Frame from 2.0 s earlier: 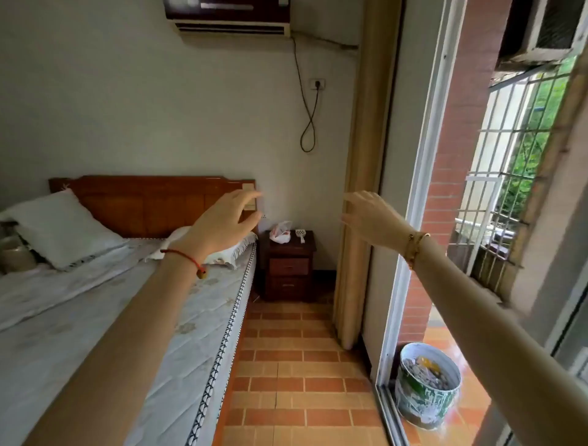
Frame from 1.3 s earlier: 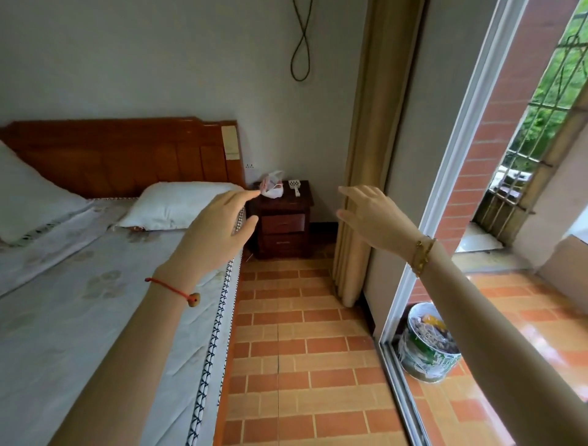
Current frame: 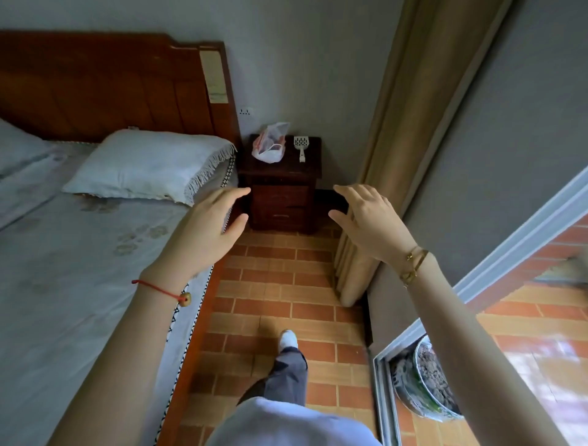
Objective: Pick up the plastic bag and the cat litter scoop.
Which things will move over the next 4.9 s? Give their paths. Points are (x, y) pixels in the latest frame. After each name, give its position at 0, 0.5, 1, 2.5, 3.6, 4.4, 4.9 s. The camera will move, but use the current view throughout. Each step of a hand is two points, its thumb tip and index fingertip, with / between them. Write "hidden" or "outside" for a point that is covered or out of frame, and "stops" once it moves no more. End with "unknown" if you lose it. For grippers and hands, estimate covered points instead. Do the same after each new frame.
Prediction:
white plastic bag with red print: (270, 143) (270, 143) (270, 143) (270, 143) (270, 145) (266, 136) (258, 126)
white slotted litter scoop: (301, 146) (301, 146) (301, 146) (301, 146) (301, 144) (293, 129) (279, 115)
left hand: (244, 214)/(247, 188) (270, 136)/(272, 119) (280, 116)/(279, 107) (262, 112)/(263, 114) (262, 148)/(247, 160) (253, 136)/(253, 139) (248, 124)/(250, 123)
right hand: (332, 209)/(337, 183) (334, 136)/(338, 120) (328, 117)/(330, 108) (294, 106)/(296, 108) (297, 152)/(305, 153) (297, 138)/(299, 138) (287, 123)/(287, 124)

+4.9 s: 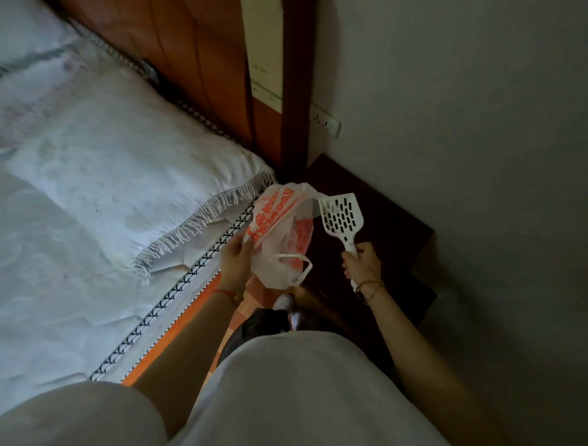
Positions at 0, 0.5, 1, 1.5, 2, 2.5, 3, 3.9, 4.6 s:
white plastic bag with red print: (283, 235) (213, 302) outside outside outside hidden hidden hidden hidden
white slotted litter scoop: (344, 225) (262, 254) (84, 401) outside outside hidden hidden hidden hidden
left hand: (253, 237)/(259, 235) (176, 326)/(183, 317) outside outside outside unknown
right hand: (346, 254)/(349, 251) (282, 277)/(285, 272) (134, 399)/(138, 389) outside outside outside outside unknown

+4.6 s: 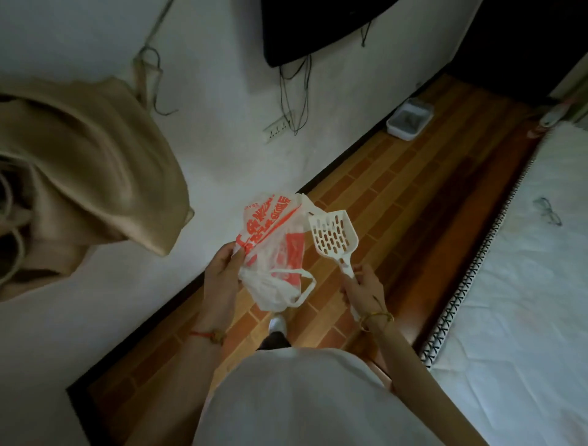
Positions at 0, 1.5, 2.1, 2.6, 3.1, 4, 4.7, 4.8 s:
white plastic bag with red print: (274, 250) (424, 92) (467, 52) (485, 38) (502, 19) (480, 4) (470, 14) (468, 17)
white slotted litter scoop: (336, 244) (470, 95) (499, 54) (512, 39) (527, 18) (495, 4) (478, 8) (476, 11)
left hand: (243, 249)/(252, 247) (414, 72)/(414, 77) (459, 34)/(460, 41) (479, 21)/(480, 26) (498, 6)/(497, 10) outside (472, 11)/(471, 11) (471, 17)/(471, 15)
right hand: (340, 269)/(346, 272) (466, 105)/(468, 113) (495, 63)/(497, 68) (513, 45)/(513, 51) (532, 27)/(533, 28) (502, 11)/(502, 11) (488, 11)/(487, 10) (486, 14)/(486, 12)

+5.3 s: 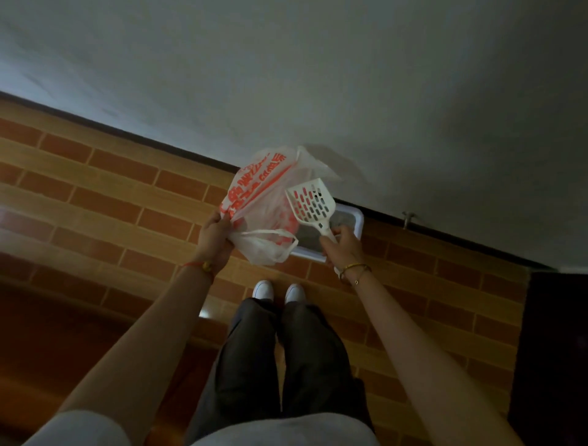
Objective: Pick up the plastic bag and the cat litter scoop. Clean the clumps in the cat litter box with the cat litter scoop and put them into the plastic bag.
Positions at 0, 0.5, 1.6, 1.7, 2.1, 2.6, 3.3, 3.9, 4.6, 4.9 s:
white plastic bag with red print: (266, 205) (251, 207) (252, 215) (252, 215) (256, 219) stops
white slotted litter scoop: (313, 211) (280, 204) (270, 211) (272, 212) (287, 217) (323, 230) (331, 248) (329, 233) (329, 223) (326, 224)
large litter clumps: hidden hidden hidden hidden hidden hidden (328, 234) (324, 227) (327, 215) (325, 217)
left hand: (233, 217)/(239, 209) (232, 224)/(236, 215) (239, 229)/(228, 224) (240, 230)/(228, 223) (251, 227)/(251, 220) (283, 237)/(289, 234) (288, 237)/(293, 235) stops
right hand: (322, 238)/(327, 236) (286, 219)/(288, 218) (278, 219)/(281, 217) (279, 220)/(282, 219) (294, 226)/(296, 225) (328, 239)/(332, 241) (337, 249)/(341, 252) (331, 236)/(333, 242) stops

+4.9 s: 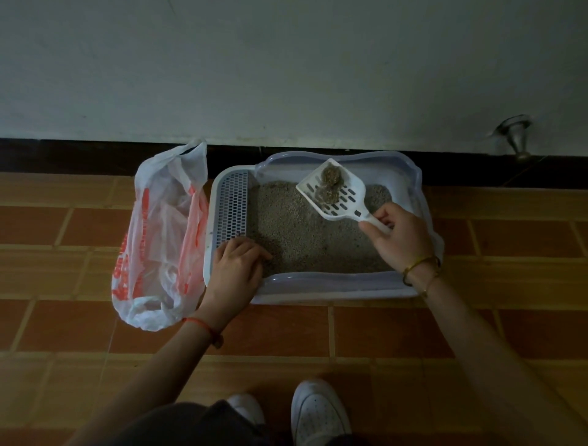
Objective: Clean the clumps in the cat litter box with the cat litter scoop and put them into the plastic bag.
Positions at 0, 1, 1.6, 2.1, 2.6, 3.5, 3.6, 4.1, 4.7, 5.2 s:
white slotted litter scoop: (338, 196) (253, 196) (174, 216) (170, 221) (180, 203) (359, 231) (372, 238) (372, 227) (362, 214) (359, 201)
large litter clumps: (330, 183) (246, 192) (177, 213) (174, 232) (171, 249) stops
small litter clump: hidden hidden hidden hidden hidden hidden hidden hidden (352, 203) (349, 187)
left hand: (258, 261)/(267, 258) (229, 266)/(243, 259) (142, 280)/(144, 265) (149, 282)/(139, 262) (150, 275)/(135, 252) (258, 254)/(268, 249) (263, 254)/(273, 251) (262, 254)/(272, 252) (262, 254)/(272, 253) (257, 257)/(270, 253)
right hand: (360, 221)/(372, 224) (282, 219)/(294, 218) (206, 222)/(216, 219) (201, 223)/(192, 202) (208, 212)/(216, 203) (375, 235)/(385, 240) (384, 238)/(394, 239) (383, 232)/(390, 230) (372, 221)/(380, 228) (375, 217)/(385, 220)

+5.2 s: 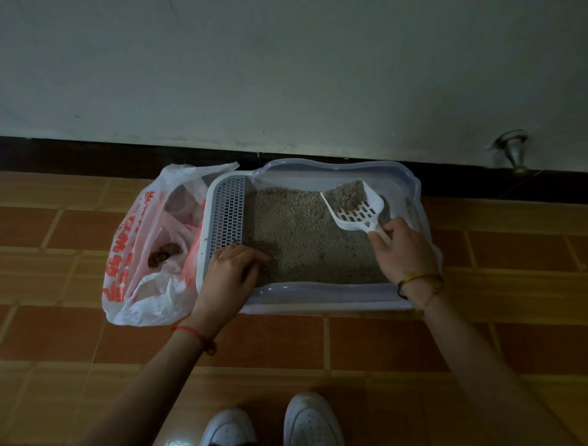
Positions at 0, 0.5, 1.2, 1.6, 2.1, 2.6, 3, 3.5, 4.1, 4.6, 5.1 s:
white slotted litter scoop: (357, 211) (353, 198) (316, 188) (209, 199) (171, 225) (211, 196) (327, 207) (353, 230) (343, 220) (347, 212) (330, 213)
small litter clump: (347, 196) (343, 191) (305, 183) (198, 200) hidden hidden hidden hidden hidden hidden hidden
left hand: (252, 265)/(266, 262) (247, 265)/(261, 257) (230, 263)/(244, 254) (149, 267)/(162, 257) (142, 294)/(143, 278) (157, 278)/(168, 260) (222, 255)/(232, 241) (243, 261)/(255, 252) (243, 266)/(255, 258) (232, 256)/(242, 239) (224, 256)/(234, 237)
right hand: (374, 228)/(383, 231) (373, 225)/(379, 228) (338, 216)/(345, 218) (238, 220)/(244, 218) (209, 230)/(199, 214) (241, 214)/(245, 210) (345, 221)/(354, 215) (368, 239)/(374, 238) (354, 231)/(360, 233) (361, 230)/(368, 230) (351, 236)/(359, 234)

